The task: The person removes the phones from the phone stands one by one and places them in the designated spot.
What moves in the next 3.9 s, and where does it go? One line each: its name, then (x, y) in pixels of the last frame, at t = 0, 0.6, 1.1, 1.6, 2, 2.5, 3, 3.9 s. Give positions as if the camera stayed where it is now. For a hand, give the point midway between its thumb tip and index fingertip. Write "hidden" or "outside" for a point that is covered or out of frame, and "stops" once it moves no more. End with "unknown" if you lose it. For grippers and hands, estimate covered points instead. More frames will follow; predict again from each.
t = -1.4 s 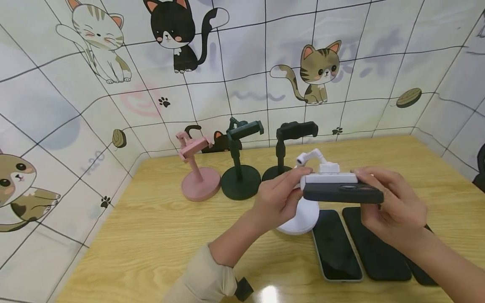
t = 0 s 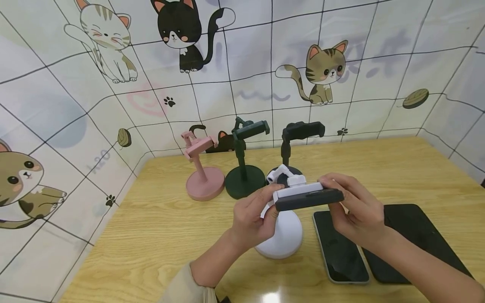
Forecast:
black smartphone: (309, 199) (309, 199) (308, 197) (307, 197) (307, 195) (307, 193) (307, 190) (306, 197)
white phone stand: (280, 220) (279, 219) (277, 220) (273, 221) (273, 221) (273, 220) (273, 220) (269, 220)
left hand: (284, 195) (285, 195) (280, 190) (301, 188) (301, 193) (302, 193) (303, 194) (296, 194)
right hand: (326, 188) (325, 190) (322, 208) (285, 196) (290, 189) (291, 189) (289, 189) (289, 200)

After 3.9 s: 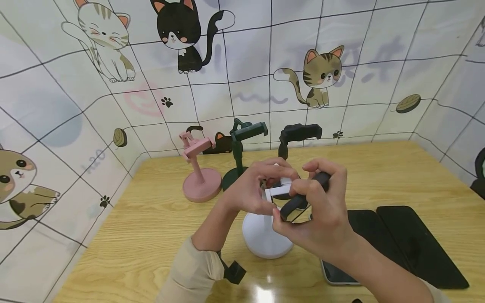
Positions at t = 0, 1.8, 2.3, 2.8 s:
left hand: (295, 194) (290, 180) (291, 178) unknown

